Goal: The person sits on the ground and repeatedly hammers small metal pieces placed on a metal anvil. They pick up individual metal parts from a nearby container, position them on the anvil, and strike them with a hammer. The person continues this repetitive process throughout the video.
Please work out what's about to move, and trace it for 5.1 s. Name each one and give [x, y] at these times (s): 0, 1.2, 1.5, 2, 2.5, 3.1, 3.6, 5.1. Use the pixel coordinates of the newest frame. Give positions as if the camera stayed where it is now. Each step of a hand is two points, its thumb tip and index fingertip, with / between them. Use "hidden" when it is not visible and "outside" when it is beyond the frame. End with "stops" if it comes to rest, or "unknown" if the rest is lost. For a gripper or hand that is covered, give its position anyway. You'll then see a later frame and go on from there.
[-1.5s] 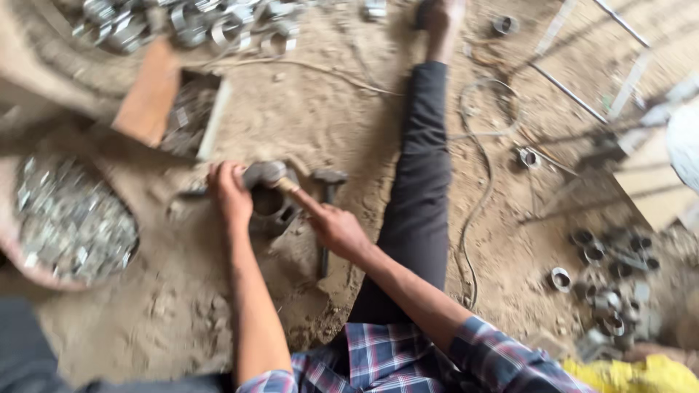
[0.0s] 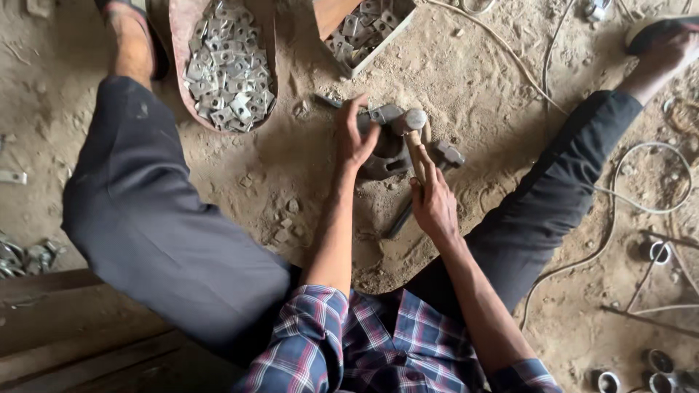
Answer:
wooden-handled hammer: [414, 138] [391, 114] [433, 75] [383, 115] [436, 75] [383, 120] [373, 116] [396, 129]
small metal plate with hole: [377, 116] [377, 116] [377, 116] [377, 116] [377, 116] hidden hidden [371, 103]
left hand: [374, 120]/[367, 94] [342, 124]/[335, 100] [335, 125]/[328, 104] [338, 126]/[328, 101] [333, 126]/[323, 104] [334, 133]/[322, 112] [334, 123]/[318, 101] [369, 113]/[360, 95]
right hand: [416, 182]/[423, 145] [398, 158]/[401, 121] [420, 135]/[447, 102] [396, 160]/[397, 122] [411, 131]/[441, 100] [396, 157]/[399, 123] [383, 155]/[387, 123] [408, 172]/[407, 136]

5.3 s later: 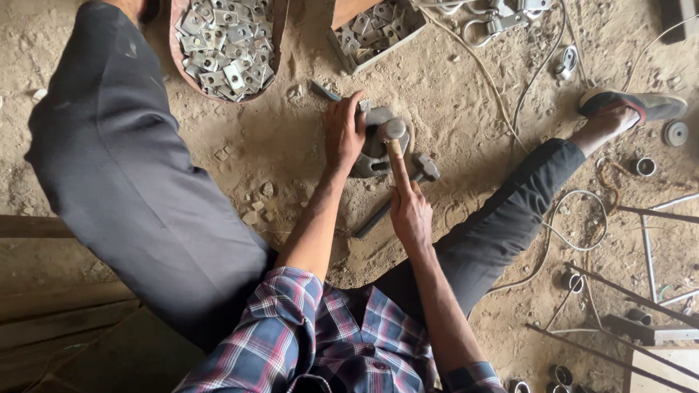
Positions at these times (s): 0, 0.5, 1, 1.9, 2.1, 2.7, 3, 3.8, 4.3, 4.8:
wooden-handled hammer: [393, 146] [394, 146] [396, 149] [406, 137] [409, 115] [375, 117] [382, 118] [413, 121] [373, 104] [394, 92]
left hand: [364, 113]/[360, 92] [363, 113]/[361, 96] [363, 112]/[353, 104] [349, 127]/[354, 108] [345, 123]/[350, 99] [347, 119]/[345, 86] [353, 120]/[355, 94] [343, 119]/[337, 86] [335, 120]/[327, 85] [337, 120]/[328, 85]
right hand: [396, 189]/[404, 154] [395, 188]/[404, 155] [396, 190]/[406, 158] [402, 178]/[415, 150] [400, 161]/[418, 132] [375, 161]/[385, 125] [382, 163]/[395, 130] [403, 158]/[421, 132] [376, 146]/[383, 115] [393, 143]/[405, 111]

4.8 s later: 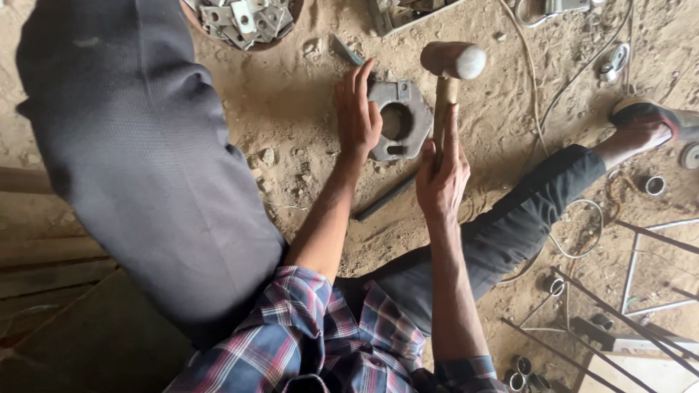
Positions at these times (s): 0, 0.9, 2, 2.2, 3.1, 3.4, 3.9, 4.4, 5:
wooden-handled hammer: [448, 85] [425, 119] [438, 150] [439, 154] [441, 156] [441, 158] [434, 146] [431, 118] [442, 123]
small metal plate with hole: [403, 91] hidden [403, 76] [409, 71] [404, 99] [403, 106] [401, 98] stops
left hand: [367, 100]/[367, 58] [379, 106]/[393, 91] [411, 87]/[412, 60] [410, 80]/[407, 62] [402, 78]/[402, 76] [401, 102]/[401, 94] [392, 118]/[400, 82] [367, 84]/[378, 57] [396, 117]/[397, 84]
right hand: [431, 143]/[456, 111] [411, 167]/[432, 132] [420, 199]/[448, 164] [422, 201]/[450, 167] [421, 204]/[448, 171] [421, 206]/[449, 172] [421, 194]/[443, 161] [414, 162]/[436, 130] [421, 174]/[448, 145]

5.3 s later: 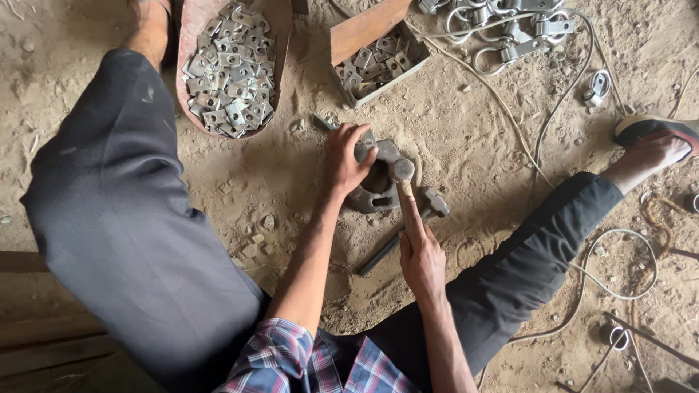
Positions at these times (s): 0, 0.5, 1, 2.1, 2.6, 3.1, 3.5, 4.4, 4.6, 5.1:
left hand: [374, 150]/[368, 126] [371, 85]/[377, 67] [374, 150]/[374, 137] [387, 114]/[387, 113] [396, 117]/[392, 118] [390, 123]/[392, 119] [400, 108]/[398, 109] [398, 125]/[397, 123] [401, 140]/[401, 136] [414, 133]/[410, 131]
right hand: [402, 234]/[413, 198] [403, 234]/[421, 197] [405, 237]/[423, 198] [409, 234]/[426, 197] [409, 234]/[427, 195] [407, 234]/[425, 196] [408, 233]/[426, 196] [407, 232]/[425, 195] [408, 232]/[426, 195] [404, 227]/[421, 192]

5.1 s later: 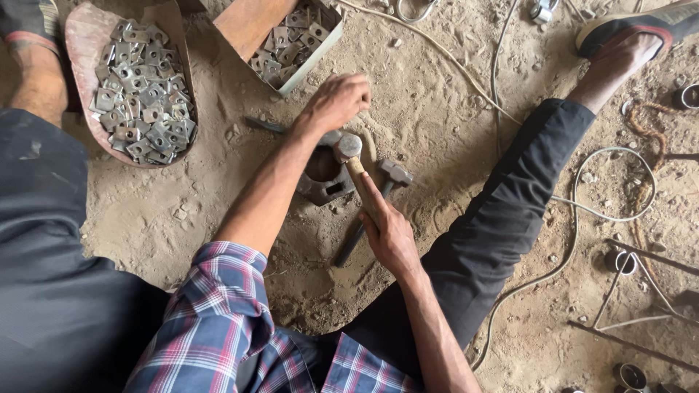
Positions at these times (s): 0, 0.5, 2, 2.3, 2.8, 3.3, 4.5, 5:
left hand: [365, 105]/[359, 104] [362, 121]/[362, 117] [375, 102]/[374, 103] [371, 96]/[366, 96] [361, 88]/[357, 89] [342, 71]/[349, 80] [474, 259]/[489, 216] [485, 258]/[489, 221]

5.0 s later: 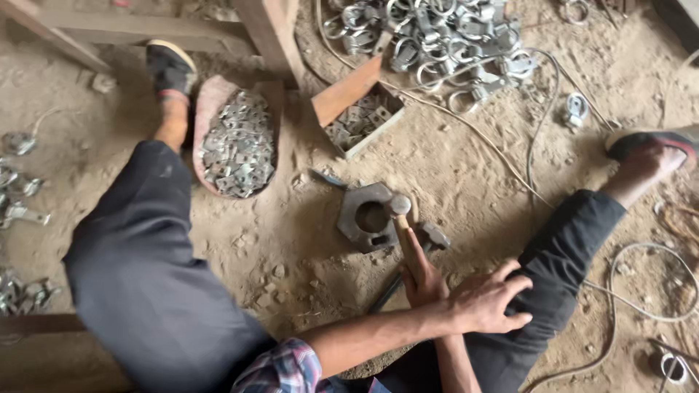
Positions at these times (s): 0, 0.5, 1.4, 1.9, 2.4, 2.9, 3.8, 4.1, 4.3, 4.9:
small metal plate with hole: hidden hidden hidden hidden [264, 123] [367, 188] [368, 191] [367, 190] [368, 191] hidden
left hand: [518, 319]/[521, 283] [511, 330]/[503, 299] [228, 148]/[217, 149] [221, 151]/[211, 150] [246, 118]/[231, 109] [366, 178]/[367, 163] [372, 202]/[365, 167] [371, 200]/[362, 166] [370, 200]/[361, 165] [367, 200]/[358, 171]

